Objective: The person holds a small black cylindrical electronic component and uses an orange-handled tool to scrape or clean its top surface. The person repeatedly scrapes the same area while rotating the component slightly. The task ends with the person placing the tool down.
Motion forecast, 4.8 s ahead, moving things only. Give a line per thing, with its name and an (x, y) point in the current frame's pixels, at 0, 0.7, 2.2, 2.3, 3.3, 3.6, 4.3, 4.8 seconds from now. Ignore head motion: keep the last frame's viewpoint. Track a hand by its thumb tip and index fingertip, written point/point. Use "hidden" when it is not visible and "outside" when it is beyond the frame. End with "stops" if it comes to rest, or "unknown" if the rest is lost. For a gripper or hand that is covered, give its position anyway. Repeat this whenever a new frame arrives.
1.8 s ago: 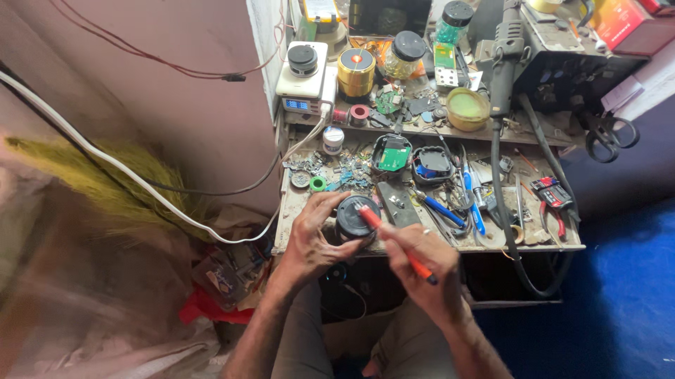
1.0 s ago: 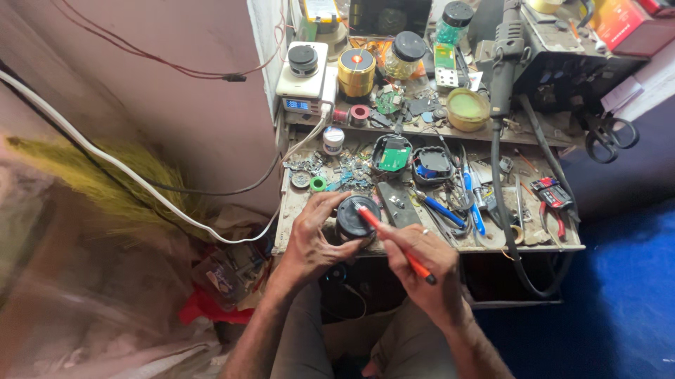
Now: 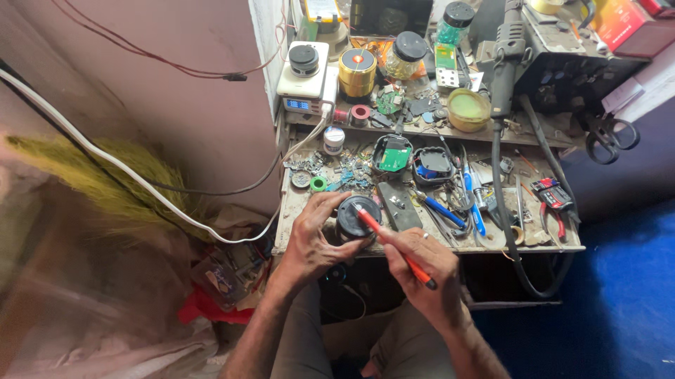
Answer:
small round jar with black lid: (358, 217) (357, 217) (359, 218) (360, 218) (357, 207) (357, 202) (361, 217) (359, 224)
orange utility knife: (395, 247) (387, 253) (393, 252) (390, 253) (390, 232) (395, 227) (385, 255) (383, 265)
left hand: (362, 242)/(350, 193) (362, 242)/(350, 191) (372, 239)/(344, 199) (373, 240)/(342, 200) (368, 227)/(342, 192) (368, 223)/(343, 187) (375, 240)/(346, 197) (375, 250)/(341, 205)
right hand: (389, 247)/(383, 230) (382, 250)/(378, 233) (386, 248)/(383, 228) (381, 250)/(379, 230) (386, 228)/(380, 212) (388, 224)/(384, 207) (381, 249)/(377, 233) (378, 262)/(374, 245)

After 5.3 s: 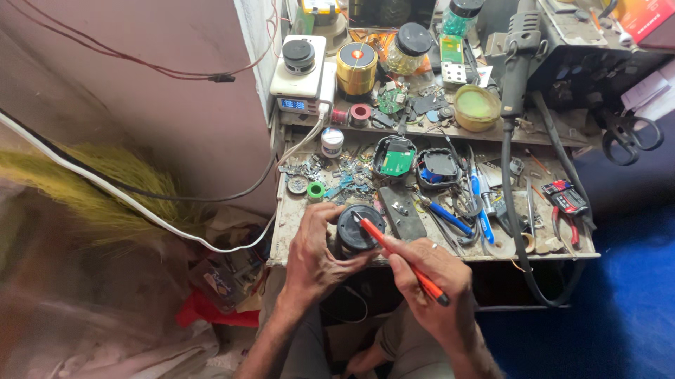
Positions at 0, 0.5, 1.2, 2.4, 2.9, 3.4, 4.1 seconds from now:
orange utility knife: (401, 259) (402, 253) (422, 264) (382, 262) (385, 265) (392, 264) (395, 260)
left hand: (375, 252)/(342, 208) (374, 250)/(341, 206) (364, 254)/(341, 191) (370, 247)/(331, 187) stops
right hand: (394, 257)/(387, 238) (396, 250)/(389, 230) (420, 260)/(417, 241) (377, 258)/(375, 237) (380, 259)/(378, 241) (387, 259)/(384, 235) (390, 255)/(388, 233)

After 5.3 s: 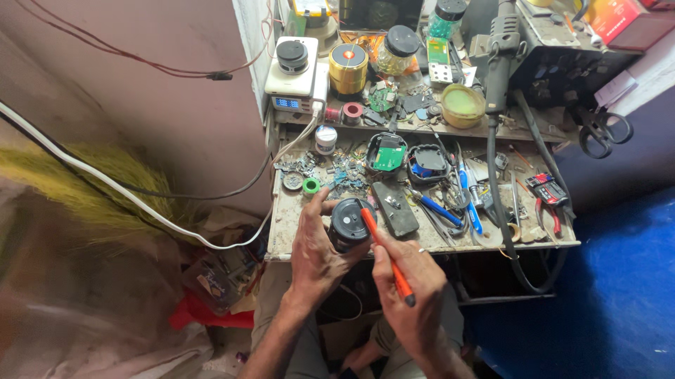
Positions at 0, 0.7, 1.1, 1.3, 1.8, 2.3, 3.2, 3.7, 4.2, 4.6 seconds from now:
orange utility knife: (386, 255) (404, 265) (393, 262) (388, 263) (391, 256) (395, 257) (398, 246) stops
left hand: (372, 243)/(322, 188) (375, 242)/(341, 195) (377, 239)/(344, 201) (375, 238)/(341, 199) stops
right hand: (379, 249)/(379, 229) (400, 262)/(400, 242) (388, 255)/(387, 236) (385, 258)/(384, 240) (384, 250)/(382, 232) (392, 251)/(388, 231) (397, 239)/(387, 226) (403, 237)/(393, 225) (397, 239)/(388, 226) (398, 236)/(388, 224)

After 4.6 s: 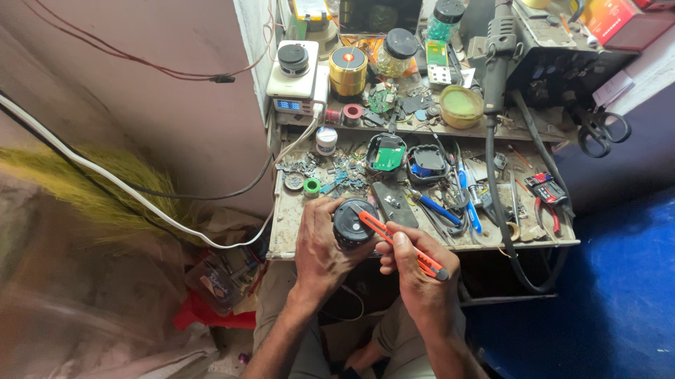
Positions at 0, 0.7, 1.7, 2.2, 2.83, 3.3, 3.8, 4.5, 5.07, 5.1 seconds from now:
orange utility knife: (400, 244) (404, 243) (413, 300) (421, 268) (418, 264) (406, 258) (392, 260) (397, 262) stops
left hand: (376, 237)/(340, 197) (376, 237)/(342, 198) (345, 270)/(343, 270) (340, 261)/(327, 251) (375, 243)/(355, 207) (375, 240)/(342, 187) (377, 247)/(335, 182) (378, 247)/(340, 185) stops
right hand: (399, 236)/(389, 224) (403, 235)/(394, 224) (419, 303)/(399, 287) (420, 264)/(417, 247) (416, 259)/(411, 241) (402, 253)/(401, 234) (388, 255)/(389, 234) (392, 255)/(392, 234) stops

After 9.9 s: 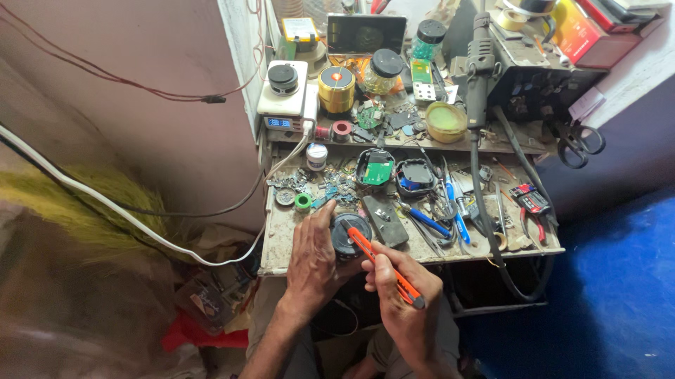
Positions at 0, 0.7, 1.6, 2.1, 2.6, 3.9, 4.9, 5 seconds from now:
orange utility knife: (384, 265) (383, 266) (415, 260) (407, 248) (415, 254) (419, 252) (384, 272) (388, 272)
left hand: (366, 262)/(331, 200) (369, 261)/(329, 201) (363, 256)/(329, 201) (360, 255)/(327, 199) (360, 257)/(327, 199) (364, 257)/(352, 221) (367, 258)/(332, 201) (367, 258)/(332, 201)
right hand: (381, 257)/(375, 243) (378, 261)/(374, 245) (414, 258)/(405, 243) (405, 248)/(393, 233) (414, 254)/(404, 240) (425, 250)/(413, 236) (381, 269)/(379, 247) (381, 268)/(378, 248)

